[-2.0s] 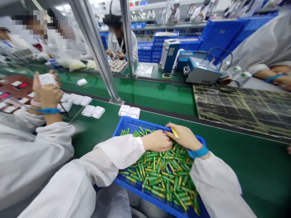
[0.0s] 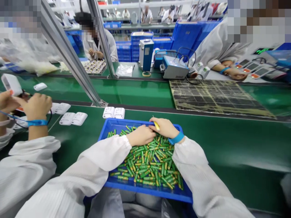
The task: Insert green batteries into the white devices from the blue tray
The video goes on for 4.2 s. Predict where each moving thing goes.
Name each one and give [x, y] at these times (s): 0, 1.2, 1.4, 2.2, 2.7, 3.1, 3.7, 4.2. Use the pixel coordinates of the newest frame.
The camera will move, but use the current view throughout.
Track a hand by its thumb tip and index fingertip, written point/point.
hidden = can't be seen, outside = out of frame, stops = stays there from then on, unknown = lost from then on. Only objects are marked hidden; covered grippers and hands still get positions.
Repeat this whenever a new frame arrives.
left hand: [153, 138]/[151, 139] [160, 137]/[159, 140] [158, 140]/[158, 144] [152, 143]/[157, 143] [156, 139]/[156, 140] [156, 140]/[157, 140] [149, 149]/[159, 138] [151, 148]/[159, 137]

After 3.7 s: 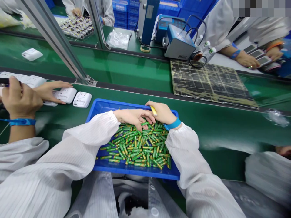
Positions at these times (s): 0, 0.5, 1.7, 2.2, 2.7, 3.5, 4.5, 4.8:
yellow-handled pry tool: [153, 110] [153, 110] [151, 105] [151, 105] [153, 109] stops
left hand: [143, 134]/[154, 123] [145, 134]/[154, 123] [148, 117]/[146, 116] [149, 116]/[145, 116] [140, 117]/[144, 117] [139, 117]/[144, 115] [141, 117]/[141, 115] [144, 116]/[142, 118]
right hand: [146, 111]/[145, 107] [146, 111]/[145, 107] [146, 107]/[148, 101] [145, 107]/[145, 103] [144, 111]/[144, 106] stops

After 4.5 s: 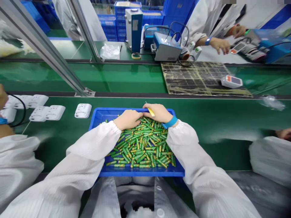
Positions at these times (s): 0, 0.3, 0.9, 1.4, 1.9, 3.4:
left hand: [140, 120]/[140, 119] [143, 119]/[141, 121] [140, 127]/[142, 124] [137, 127]/[140, 125] [137, 122]/[140, 124] [143, 125]/[144, 125]

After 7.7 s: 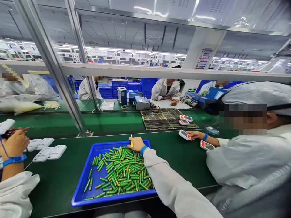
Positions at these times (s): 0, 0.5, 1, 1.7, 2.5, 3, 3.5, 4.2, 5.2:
yellow-handled pry tool: [132, 143] [132, 143] [134, 142] [134, 142] [136, 142] [157, 140] [168, 146] hidden [137, 141]
white device with orange-trimmed display: [185, 135] [185, 135] [185, 135] [185, 135] [185, 135] [173, 139] [163, 144] [125, 150] [119, 146]
right hand: [127, 146]/[129, 141] [127, 146]/[130, 141] [128, 146]/[130, 142] [128, 146]/[131, 141] [131, 144]/[131, 142] [151, 138]/[152, 136] [160, 139]/[164, 143] [128, 141]/[124, 143] [129, 139]/[129, 140]

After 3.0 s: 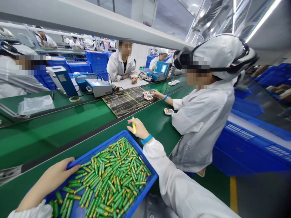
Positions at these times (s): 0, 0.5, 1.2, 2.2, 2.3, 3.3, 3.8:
yellow-handled pry tool: [134, 127] [148, 128] hidden [115, 144] [113, 148] [111, 172] [120, 150]
white device with orange-trimmed display: [148, 119] [140, 128] [101, 167] [89, 170] [88, 172] [86, 175] [82, 171]
left hand: [80, 162]/[76, 162] [82, 160]/[81, 156] [107, 176]/[101, 152] [99, 175]/[89, 158] [99, 176]/[89, 160] [94, 176]/[90, 167] [99, 175]/[87, 159]
right hand: [127, 128]/[127, 125] [138, 125]/[143, 127] [101, 148]/[94, 156] [101, 148]/[101, 149] [99, 155]/[103, 152] [97, 174]/[101, 177] [105, 159]/[110, 162]

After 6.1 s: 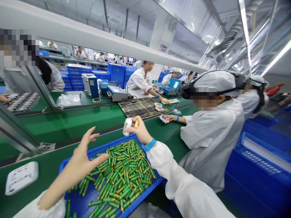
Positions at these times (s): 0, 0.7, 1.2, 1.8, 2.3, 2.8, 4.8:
yellow-handled pry tool: [136, 124] [132, 134] [129, 146] [132, 142] [134, 139] [137, 140] hidden
white device with orange-trimmed display: [128, 127] [107, 147] [110, 151] [106, 150] [107, 149] [108, 148] hidden
white device with orange-trimmed display: [164, 119] [164, 119] [164, 119] [164, 119] [164, 119] [164, 119] [113, 133]
left hand: [101, 150]/[93, 130] [111, 157]/[105, 140] [111, 161]/[109, 142] [108, 153]/[105, 143] [110, 155]/[106, 140] [111, 157]/[105, 141] [108, 145]/[97, 122]
right hand: [124, 132]/[134, 123] [129, 127]/[121, 132] [113, 150]/[122, 148] [117, 149]/[122, 150] [120, 142]/[127, 142] [122, 143]/[130, 142] [116, 129]/[108, 129]

